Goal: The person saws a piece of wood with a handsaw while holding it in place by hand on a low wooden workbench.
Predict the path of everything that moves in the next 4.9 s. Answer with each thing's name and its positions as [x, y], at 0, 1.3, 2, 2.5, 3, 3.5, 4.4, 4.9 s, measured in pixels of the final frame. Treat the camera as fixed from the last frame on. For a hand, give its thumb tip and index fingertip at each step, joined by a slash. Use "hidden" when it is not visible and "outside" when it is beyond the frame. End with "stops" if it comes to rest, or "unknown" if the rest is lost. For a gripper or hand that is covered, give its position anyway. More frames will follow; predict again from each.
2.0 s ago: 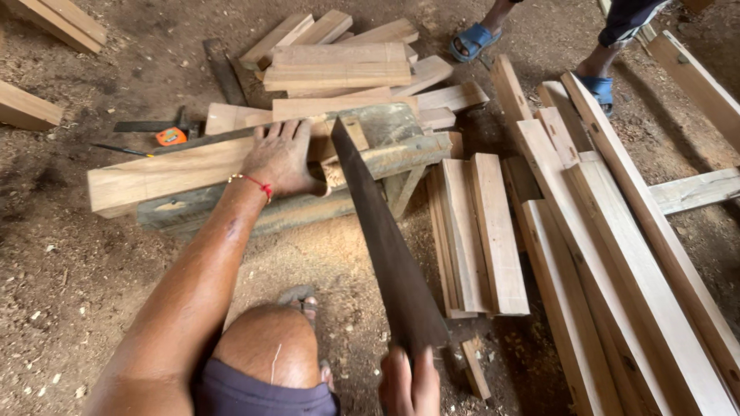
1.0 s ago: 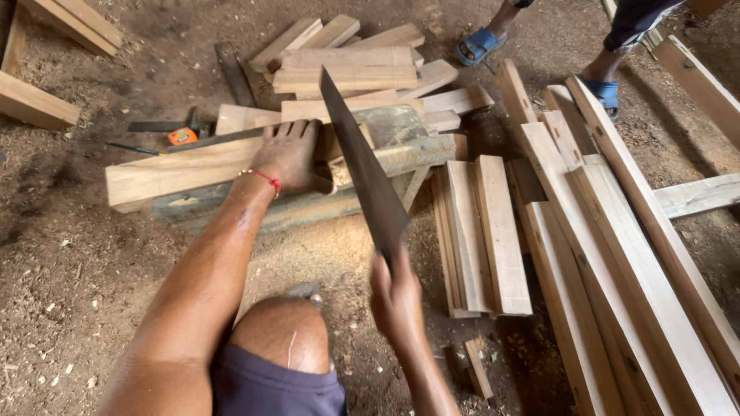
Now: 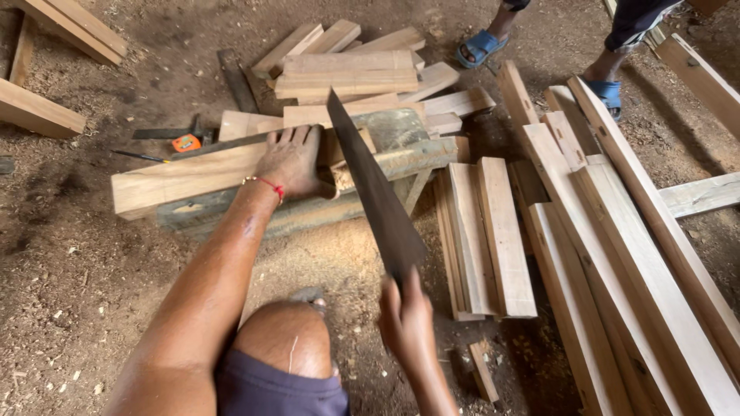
handsaw with blue handle: [379, 203] [374, 201] [406, 272] [397, 250] [365, 170] [366, 171] [384, 217] [433, 289]
left hand: [337, 201]/[313, 125] [338, 203]/[312, 126] [338, 202]/[317, 123] [340, 201]/[318, 127] [337, 198]/[316, 124] [339, 199]/[317, 124] [340, 198]/[318, 125] [345, 180]/[319, 118]
right hand: [390, 283]/[390, 278] [388, 281]/[391, 275] [418, 352]/[414, 340] [408, 327]/[400, 326] [380, 254]/[385, 243] [380, 248]/[388, 239] [393, 293]/[389, 294] [441, 382]/[437, 366]

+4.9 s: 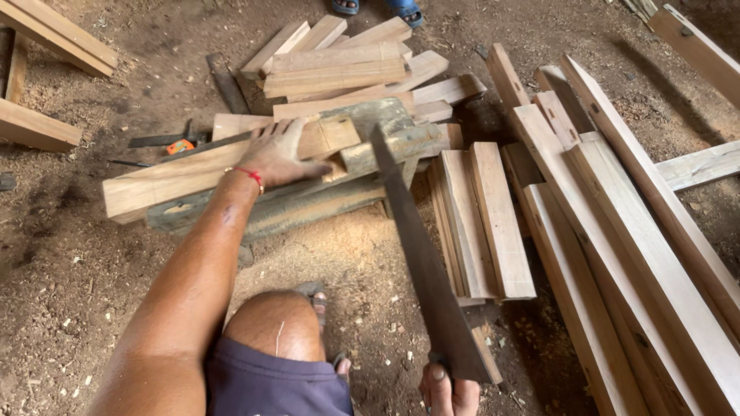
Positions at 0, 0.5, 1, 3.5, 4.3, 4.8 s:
handsaw with blue handle: [425, 275] [438, 268] [434, 258] hidden [431, 244] [423, 244]
left hand: [329, 174]/[300, 114] [325, 151]/[302, 110] [329, 150]/[312, 128] [323, 126]/[324, 119] [315, 120]/[321, 123] [326, 145]/[323, 121]
right hand: [438, 366]/[434, 351] [441, 346]/[430, 338] [441, 336]/[427, 329] unknown

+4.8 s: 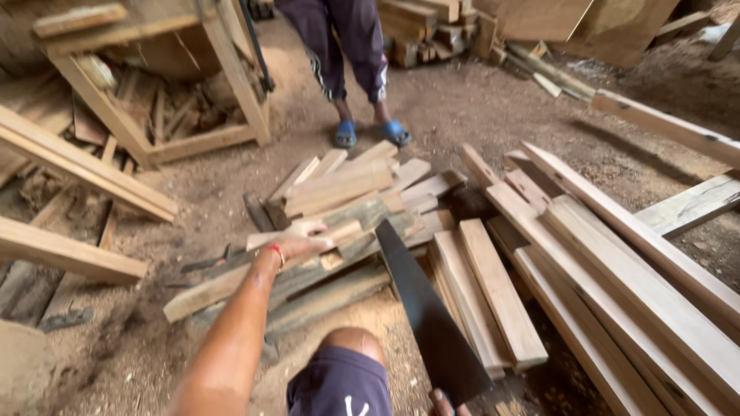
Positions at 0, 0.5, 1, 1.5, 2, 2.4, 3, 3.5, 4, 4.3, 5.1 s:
handsaw with blue handle: [429, 324] [414, 317] [422, 307] [425, 313] [424, 320] [425, 326] [427, 320] [426, 323] [386, 278] [361, 269] [340, 259]
light wooden plank with pencil marks: [264, 270] [254, 268] [259, 251] [270, 248] [280, 257] [287, 259] [268, 257] [261, 256] stops
left hand: [330, 246]/[328, 228] [302, 255]/[292, 232] [256, 260]/[245, 235] [282, 258]/[257, 234] [284, 265]/[278, 253] [257, 277]/[297, 248] [311, 251]/[293, 226] [312, 264]/[300, 221] [318, 277]/[306, 223] stops
right hand: [435, 375]/[434, 380] [432, 360]/[434, 359] [423, 375]/[429, 364] [423, 381]/[431, 369] [425, 400]/[427, 406] [424, 403]/[426, 406] [428, 398]/[430, 406] [423, 397]/outside [398, 351]/[399, 362] [376, 340]/[371, 339] [364, 319]/[358, 334]

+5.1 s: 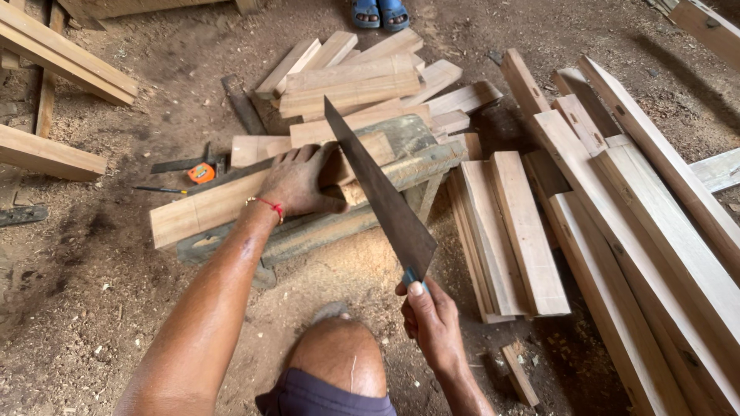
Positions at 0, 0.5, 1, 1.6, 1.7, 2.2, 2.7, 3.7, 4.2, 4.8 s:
handsaw with blue handle: [385, 205] [371, 189] [375, 192] [387, 210] [371, 180] [402, 243] [362, 161] [418, 261] [394, 219] [357, 153]
left hand: [346, 213]/[331, 138] [346, 216]/[330, 140] [346, 217]/[330, 142] [345, 215]/[328, 144] [343, 214]/[328, 142] [345, 215]/[318, 147] [347, 216]/[321, 144] [350, 219]/[324, 150] [348, 218]/[320, 145] [345, 216]/[320, 144]
right hand: [416, 286]/[401, 297] [402, 267]/[388, 279] [406, 274]/[393, 287] [416, 291]/[402, 305] [399, 258]/[387, 272] [433, 334]/[421, 336] [387, 236]/[392, 226] [437, 344]/[437, 328] [415, 303]/[409, 299] [378, 229]/[382, 219]

